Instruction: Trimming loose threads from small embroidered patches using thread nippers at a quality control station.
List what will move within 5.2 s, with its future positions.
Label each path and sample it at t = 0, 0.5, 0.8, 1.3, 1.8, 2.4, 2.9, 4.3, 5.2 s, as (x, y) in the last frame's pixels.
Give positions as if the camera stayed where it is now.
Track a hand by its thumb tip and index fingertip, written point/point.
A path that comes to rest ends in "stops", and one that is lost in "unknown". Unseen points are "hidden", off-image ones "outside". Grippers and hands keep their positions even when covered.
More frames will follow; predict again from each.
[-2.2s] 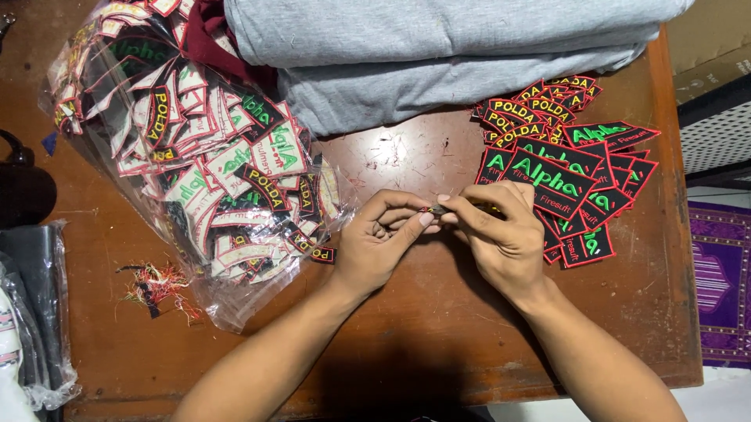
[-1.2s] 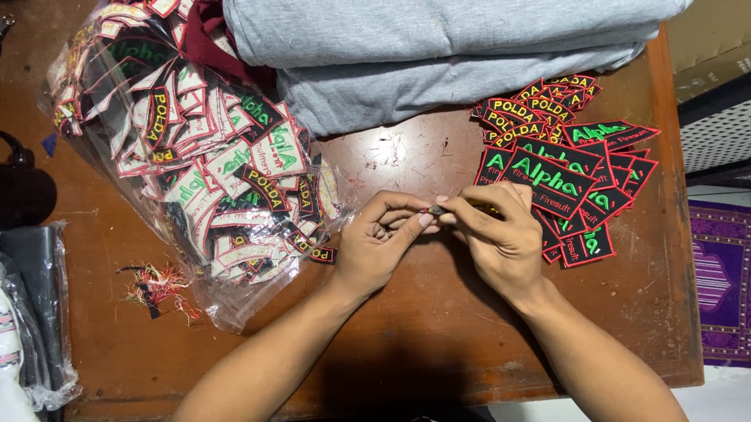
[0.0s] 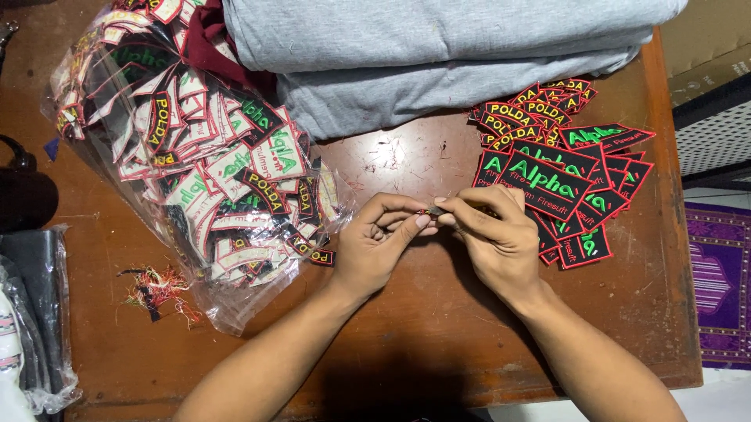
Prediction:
small curved POLDA patch: (427, 212) (428, 212) (424, 203) (428, 217) (433, 212) (442, 212) (445, 200) (432, 195) (431, 187)
metal thread nippers: (461, 209) (462, 209) (467, 202) (477, 214) (474, 212) (475, 210) (489, 202) (452, 215) (453, 214)
left hand: (426, 218)/(423, 204) (426, 217)/(425, 204) (421, 208)/(423, 192) (429, 216)/(429, 196) (425, 216)/(418, 195) (437, 226)/(440, 225) (419, 208)/(424, 205) (410, 209)/(393, 197) (417, 206)/(420, 192)
right hand: (443, 215)/(439, 205) (442, 216)/(440, 206) (451, 206)/(449, 189) (452, 213)/(446, 210) (439, 212)/(443, 221) (443, 213)/(445, 214) (458, 199)/(458, 198) (432, 215)/(428, 192) (437, 211)/(433, 190)

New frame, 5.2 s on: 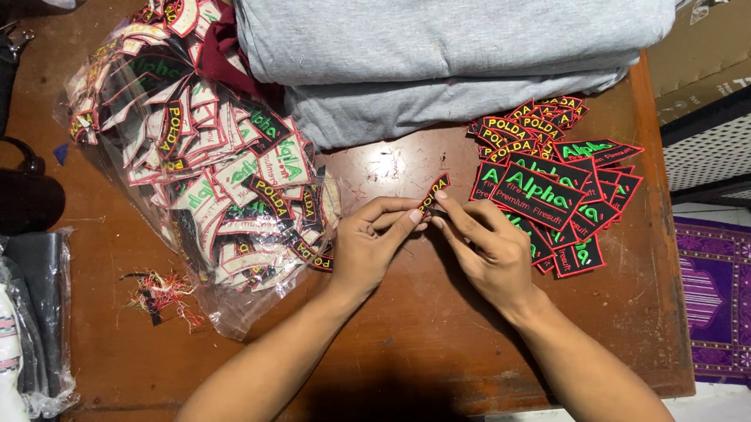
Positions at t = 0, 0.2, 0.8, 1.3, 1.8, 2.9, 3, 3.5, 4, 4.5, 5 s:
small curved POLDA patch: (433, 196) (432, 196) (432, 193) (430, 196) (423, 200) (425, 215) (425, 215) (426, 216) (426, 216) (427, 216) (434, 205)
metal thread nippers: (454, 222) (452, 220) (450, 220) (450, 225) (450, 229) (457, 218) (457, 217) (456, 218) (456, 216) (457, 217) (473, 209)
left hand: (419, 214)/(422, 200) (421, 215)/(423, 202) (423, 217)/(424, 208) (421, 217)/(425, 209) (418, 215)/(418, 212) (420, 217)/(420, 217) stops
right hand: (438, 218)/(435, 198) (446, 218)/(434, 202) (443, 220)/(434, 204) (445, 222)/(433, 215) (436, 223)/(426, 211) (445, 224)/(435, 210) (446, 223)/(436, 208) (445, 226)/(435, 210) (445, 225)/(435, 211) (448, 227)/(436, 213) (471, 205)/(448, 192)

